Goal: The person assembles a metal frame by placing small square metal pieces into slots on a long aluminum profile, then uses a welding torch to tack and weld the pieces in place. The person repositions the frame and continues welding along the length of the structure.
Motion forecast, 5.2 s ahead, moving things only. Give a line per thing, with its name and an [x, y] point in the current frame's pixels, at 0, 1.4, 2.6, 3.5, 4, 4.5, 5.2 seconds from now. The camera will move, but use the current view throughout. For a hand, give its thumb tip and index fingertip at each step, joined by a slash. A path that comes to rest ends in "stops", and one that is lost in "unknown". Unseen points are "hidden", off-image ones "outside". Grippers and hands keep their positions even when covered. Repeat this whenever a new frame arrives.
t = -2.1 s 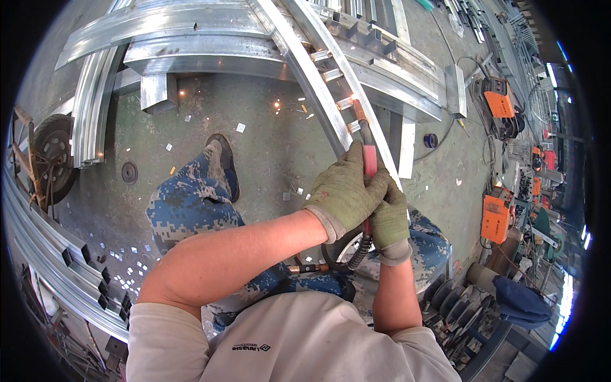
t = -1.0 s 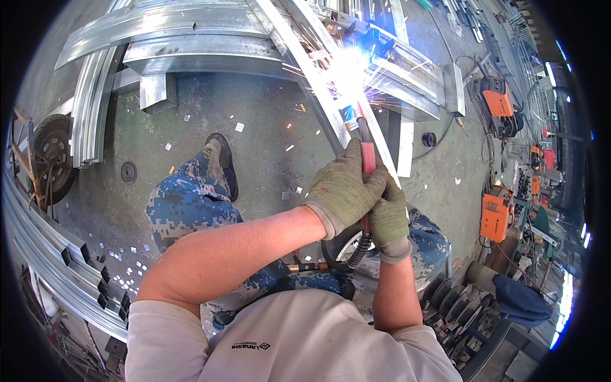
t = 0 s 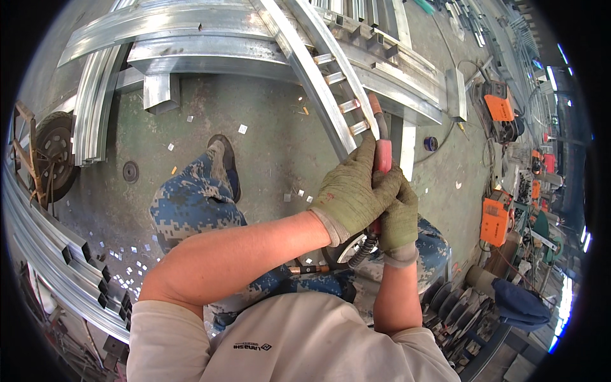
red-handled welding torch: [384, 154] [362, 129] [362, 128] [358, 131] [371, 125] [357, 108] [352, 101]
left hand: [398, 175]/[375, 147] [384, 152]/[361, 132] [383, 152]/[361, 133] [380, 155]/[359, 140] [393, 156]/[365, 123] [384, 141]/[352, 114] [381, 133]/[347, 110]
right hand: [374, 178]/[376, 160] [357, 145]/[363, 131] [355, 145]/[362, 130] [350, 150]/[358, 132] [366, 140]/[366, 128] [352, 121]/[354, 111] [348, 115]/[349, 104]

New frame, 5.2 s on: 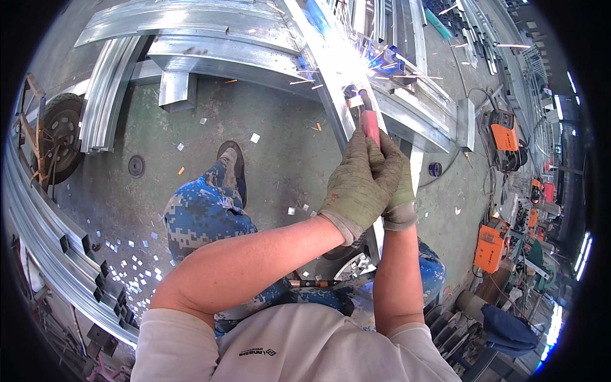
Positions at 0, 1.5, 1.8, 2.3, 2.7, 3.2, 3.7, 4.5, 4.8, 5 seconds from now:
left hand: [396, 161]/[365, 135] [391, 160]/[369, 153] [392, 161]/[370, 153] [388, 162]/[367, 150] [390, 161]/[368, 150] [400, 167]/[374, 143] stops

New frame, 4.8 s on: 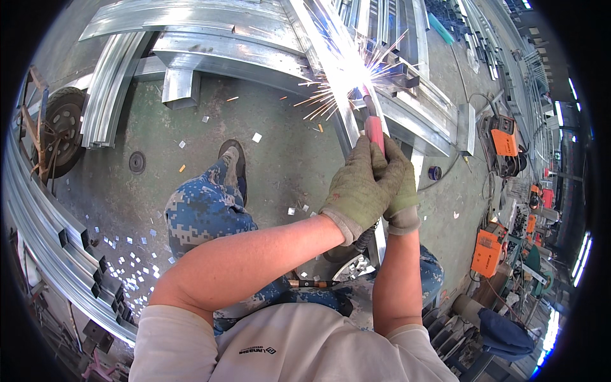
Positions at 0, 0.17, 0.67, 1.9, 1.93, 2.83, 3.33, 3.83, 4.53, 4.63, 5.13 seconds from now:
red-handled welding torch: [375, 132] [376, 133] [405, 173] [426, 222] [426, 221] [420, 218] [390, 211] [385, 209] [378, 206] [383, 208] [382, 213]
ladder-like metal frame: [341, 64] [341, 64] [341, 64] [331, 66] [327, 65] [320, 72] [313, 69] [323, 68] [334, 72] [344, 77] [344, 74]
left hand: [398, 166]/[375, 148] [400, 169]/[377, 148] [399, 182]/[393, 179] [369, 179]/[347, 175] [369, 180]/[346, 175] [348, 189]/[342, 194] [330, 193]/[325, 192] [346, 192]/[316, 186] [363, 206]/[325, 185] [365, 206]/[335, 183] [358, 201]/[343, 184]
right hand: [370, 144]/[370, 135] [369, 148]/[372, 137] [402, 187]/[397, 177] [426, 223]/[421, 212] [426, 223]/[420, 213] [413, 223]/[411, 212] [381, 215]/[379, 210] [375, 210]/[374, 206] [371, 213]/[369, 202] [372, 214]/[371, 202] [366, 227]/[372, 206]

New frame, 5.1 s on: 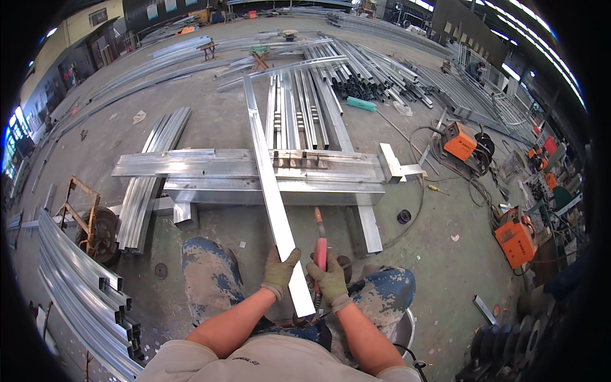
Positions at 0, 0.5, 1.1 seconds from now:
red-handled welding torch: [321, 252] [322, 258] [338, 257]
ladder-like metal frame: [268, 180] [269, 182] [280, 184]
left hand: [298, 251]/[290, 246] [300, 250]/[301, 247] [316, 250]/[308, 252]
right hand: [308, 264]/[314, 252] [311, 271]/[319, 252] [326, 270]/[333, 254]

